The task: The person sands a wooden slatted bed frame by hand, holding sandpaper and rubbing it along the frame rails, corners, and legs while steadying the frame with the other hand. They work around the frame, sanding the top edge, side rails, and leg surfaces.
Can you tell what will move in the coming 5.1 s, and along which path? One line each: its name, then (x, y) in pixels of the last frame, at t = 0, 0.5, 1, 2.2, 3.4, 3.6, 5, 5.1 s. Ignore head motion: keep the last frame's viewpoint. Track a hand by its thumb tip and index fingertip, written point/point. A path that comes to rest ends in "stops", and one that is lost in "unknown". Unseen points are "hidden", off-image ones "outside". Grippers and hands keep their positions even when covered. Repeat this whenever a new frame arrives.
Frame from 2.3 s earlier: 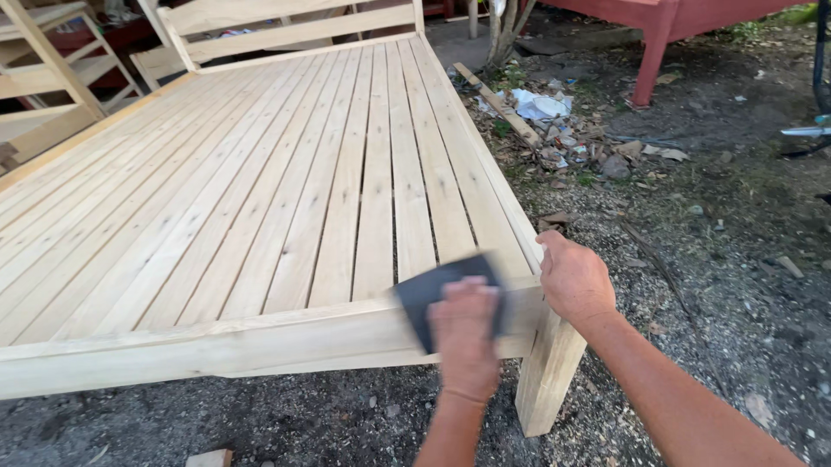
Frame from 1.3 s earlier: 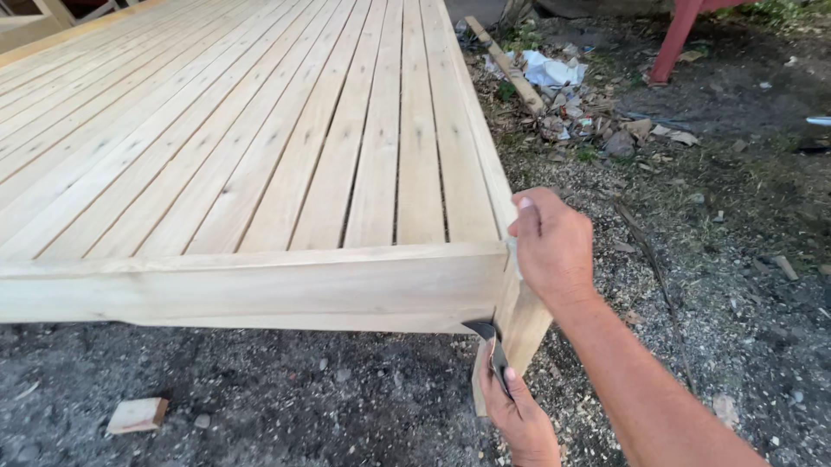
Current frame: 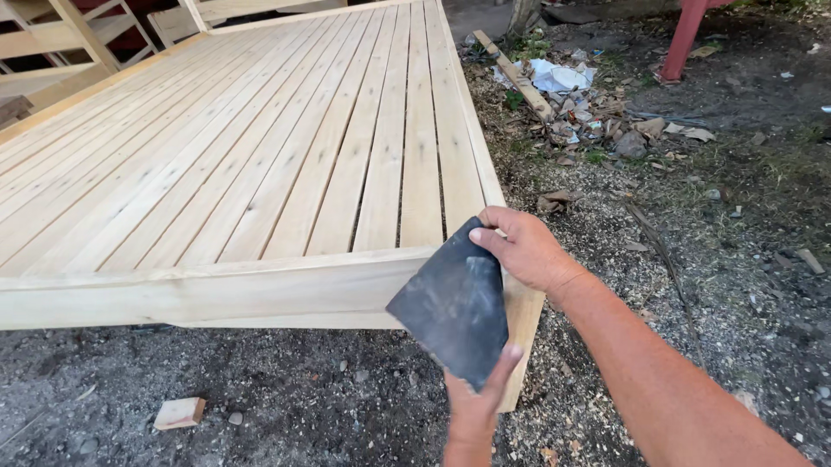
dark gray sandpaper sheet: (454, 305) (438, 304) (491, 349) (486, 380) (492, 354) (495, 373) (490, 379) (482, 395)
left hand: (510, 348)/(475, 315) (455, 317)/(426, 268) (503, 348)/(491, 316) (491, 359)/(490, 348) (495, 330)/(505, 326) (499, 344)/(499, 330) (488, 349)/(507, 365) (487, 350)/(502, 364)
right hand: (475, 235)/(474, 239) (485, 217)/(474, 214) (481, 214)/(474, 216) (476, 229)/(487, 232) (495, 239)/(501, 246) (497, 240)/(504, 247) (505, 258)/(497, 248) (507, 259)/(499, 250)

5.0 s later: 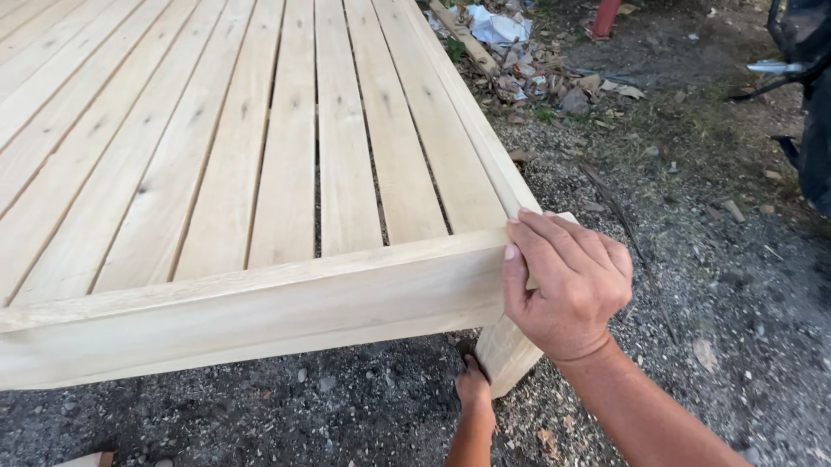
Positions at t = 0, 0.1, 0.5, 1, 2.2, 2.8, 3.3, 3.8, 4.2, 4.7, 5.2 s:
dark gray sandpaper sheet: (470, 363) (463, 382) (462, 381) (478, 359) (481, 356) (464, 365) (462, 373) (460, 389) (475, 356) (475, 354) (478, 370)
left hand: (467, 333)/(485, 345) (466, 333)/(479, 344) (467, 339)/(473, 341) (484, 326)/(471, 306) (481, 321)/(469, 298) (470, 335)/(471, 332) (462, 338)/(470, 332) (458, 339)/(467, 340) (475, 325)/(475, 308) (486, 312)/(476, 287) (484, 326)/(468, 311)
right hand: (520, 239)/(512, 227) (522, 240)/(513, 230) (529, 238)/(517, 231) (535, 239)/(521, 230) (548, 328)/(530, 300) (504, 291)/(586, 239) (513, 286)/(585, 247) (516, 293)/(583, 263) (520, 295)/(583, 264) (520, 290)/(583, 254) (504, 297)/(549, 245)

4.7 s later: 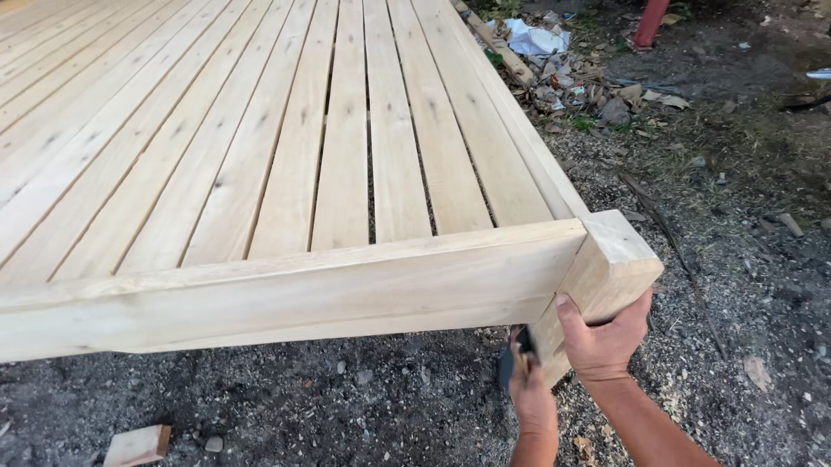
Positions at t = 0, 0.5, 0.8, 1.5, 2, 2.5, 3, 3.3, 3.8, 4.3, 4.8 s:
dark gray sandpaper sheet: (514, 355) (516, 372) (526, 366) (500, 305) (531, 312) (568, 315) (558, 277) (546, 281) (520, 268) (506, 250) (553, 307)
left hand: (526, 314)/(516, 290) (523, 328)/(507, 315) (537, 341)/(492, 323) (535, 296)/(487, 283) (561, 290)/(519, 279) (615, 273)/(547, 244) (597, 257)/(552, 208) (587, 269)/(539, 224) (568, 263)/(516, 220) (570, 233)/(508, 204) (579, 260)/(519, 269)
right hand: (560, 295)/(627, 261) (545, 300)/(592, 250) (565, 208)/(545, 164) (469, 216)/(452, 219) (488, 214)/(466, 225) (495, 200)/(468, 211) (501, 194)/(466, 207) (490, 194)/(464, 204) (507, 184)/(485, 184) (514, 178)/(480, 172) (499, 188)/(473, 203)

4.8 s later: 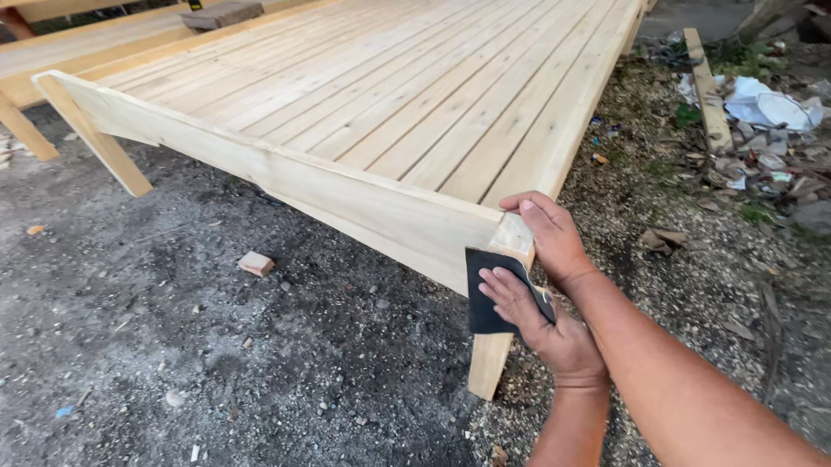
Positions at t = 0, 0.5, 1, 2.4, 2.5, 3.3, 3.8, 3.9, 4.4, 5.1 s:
dark gray sandpaper sheet: (500, 293) (479, 308) (475, 310) (526, 343) (520, 311) (490, 324) (493, 342) (485, 305) (487, 283) (490, 333)
left hand: (544, 271)/(487, 250) (508, 285)/(461, 264) (501, 293)/(460, 264) (580, 334)/(533, 273) (565, 312)/(513, 255) (509, 296)/(457, 284) (496, 301)/(449, 287) (504, 281)/(456, 269) (519, 277)/(469, 259) (498, 294)/(453, 284)
right hand: (517, 193)/(495, 198) (520, 192)/(499, 198) (525, 193)/(503, 197) (538, 205)/(519, 204) (525, 208)/(509, 204) (487, 222)/(464, 213) (480, 207)/(457, 201) (478, 208)/(456, 202) (482, 212)/(462, 204) (494, 210)/(471, 204)

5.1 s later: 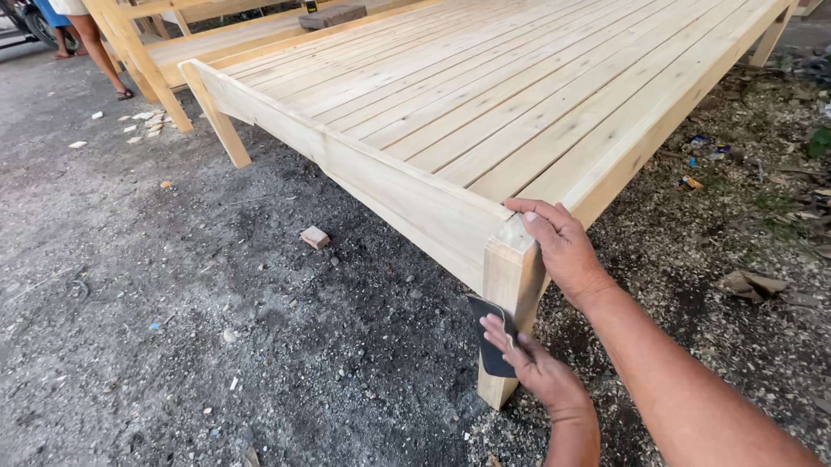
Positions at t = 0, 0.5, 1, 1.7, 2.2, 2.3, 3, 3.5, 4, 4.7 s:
dark gray sandpaper sheet: (495, 337) (486, 323) (489, 286) (475, 340) (480, 341) (488, 298) (478, 352) (487, 385) (472, 390) (482, 383)
left hand: (508, 299)/(470, 282) (505, 285)/(463, 268) (520, 282)/(476, 257) (487, 296)/(454, 276) (488, 297)/(454, 283) (512, 283)/(472, 266) (470, 324)/(464, 309) (470, 349)/(465, 339) (470, 370)/(495, 370) (455, 352)/(464, 351)
right hand: (526, 215)/(506, 206) (527, 214)/(507, 205) (527, 215)/(507, 205) (527, 207)/(508, 196) (534, 212)/(515, 201) (535, 212)/(517, 201) (544, 216)/(524, 207) (552, 218)/(531, 210) (556, 220)/(533, 212) (565, 223)/(542, 215)

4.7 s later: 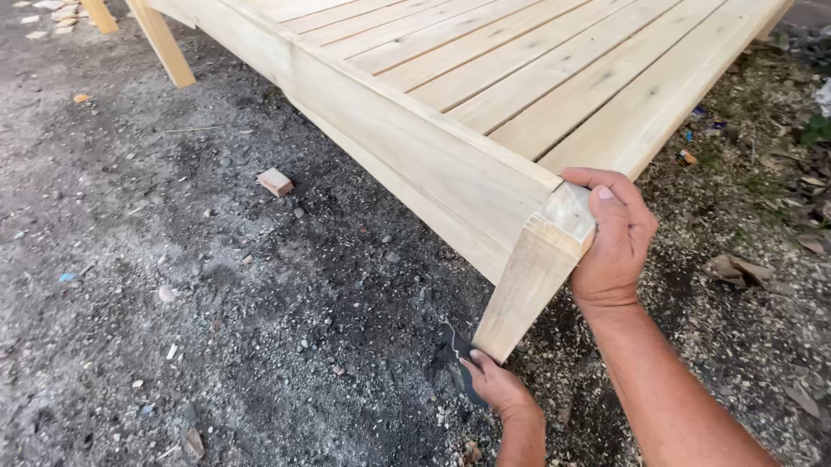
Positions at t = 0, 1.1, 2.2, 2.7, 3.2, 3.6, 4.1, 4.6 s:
dark gray sandpaper sheet: (466, 363) (464, 364) (459, 367) (455, 359) (479, 352) (488, 352) (491, 358) (476, 361)
left hand: (440, 329)/(447, 325) (463, 347)/(470, 341) (457, 349)/(482, 343) (468, 342)/(492, 342) (473, 332)/(461, 319) (483, 326)/(451, 312) (478, 335)/(471, 325) (466, 336)/(469, 330)

